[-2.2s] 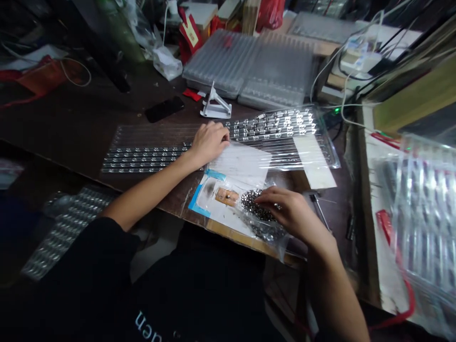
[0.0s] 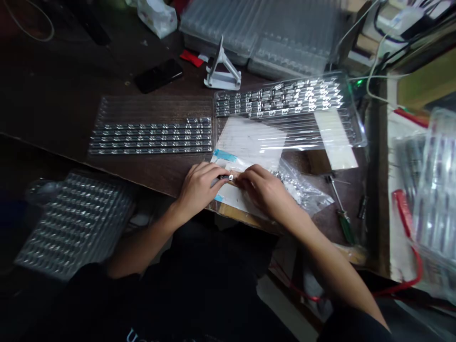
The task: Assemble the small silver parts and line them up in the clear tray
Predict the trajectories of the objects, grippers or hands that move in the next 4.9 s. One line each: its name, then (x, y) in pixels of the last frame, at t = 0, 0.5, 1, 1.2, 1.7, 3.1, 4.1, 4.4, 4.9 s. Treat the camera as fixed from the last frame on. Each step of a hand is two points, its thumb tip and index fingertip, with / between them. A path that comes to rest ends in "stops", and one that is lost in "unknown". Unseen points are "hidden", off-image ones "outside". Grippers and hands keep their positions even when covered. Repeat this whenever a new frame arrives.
small silver metal part: (229, 178) (228, 174) (250, 176) (253, 181) (249, 177) (204, 110) (203, 110) (208, 116) hidden
left hand: (229, 178)/(230, 174) (227, 176)/(228, 171) (254, 179)/(251, 176) (257, 184)/(253, 180) (255, 181)/(250, 178) (201, 112)/(204, 110) (202, 110)/(205, 109) (208, 114)/(209, 115) (194, 113)/(198, 113)
right hand: (243, 179)/(237, 180) (241, 181)/(234, 178) (260, 180)/(258, 181) (263, 180)/(262, 181) (275, 185)/(271, 187) (249, 179)/(238, 173) (269, 174)/(258, 168) (271, 174)/(259, 168) (277, 192)/(274, 192)

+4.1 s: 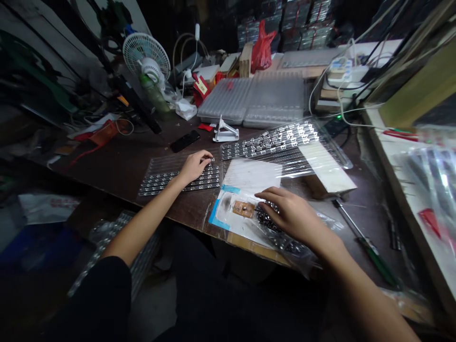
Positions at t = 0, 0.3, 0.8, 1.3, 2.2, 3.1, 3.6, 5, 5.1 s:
small silver metal part: hidden hidden hidden hidden (242, 209) (239, 205) (251, 208) (208, 164) hidden
left hand: (211, 160)/(213, 159) (215, 161)/(216, 162) (205, 162)/(208, 162) (249, 157)/(249, 157) (243, 208)/(243, 209) (238, 207)/(238, 205) (250, 210)/(249, 209) (207, 163)/(208, 165) (203, 163)/(206, 164)
right hand: (262, 202)/(254, 198) (263, 201)/(255, 198) (279, 221)/(276, 221) (275, 214)/(268, 216) (259, 202)/(252, 202) (255, 211)/(256, 210) (264, 208)/(265, 210) (269, 208)/(264, 206) (274, 215)/(268, 210)

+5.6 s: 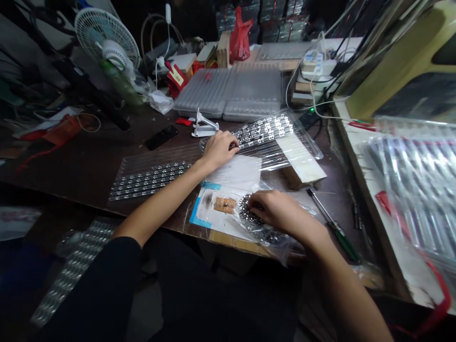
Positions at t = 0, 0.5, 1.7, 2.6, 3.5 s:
small silver metal part: hidden (222, 191) (212, 197) (230, 202) (220, 201)
left hand: (237, 148)/(237, 145) (220, 191)/(222, 188) (213, 199)/(213, 199) (232, 205)/(228, 203) (218, 203)/(215, 198)
right hand: (255, 208)/(250, 209) (255, 205)/(251, 210) (226, 202)/(224, 201) (238, 211)/(239, 212) (228, 204)/(224, 206)

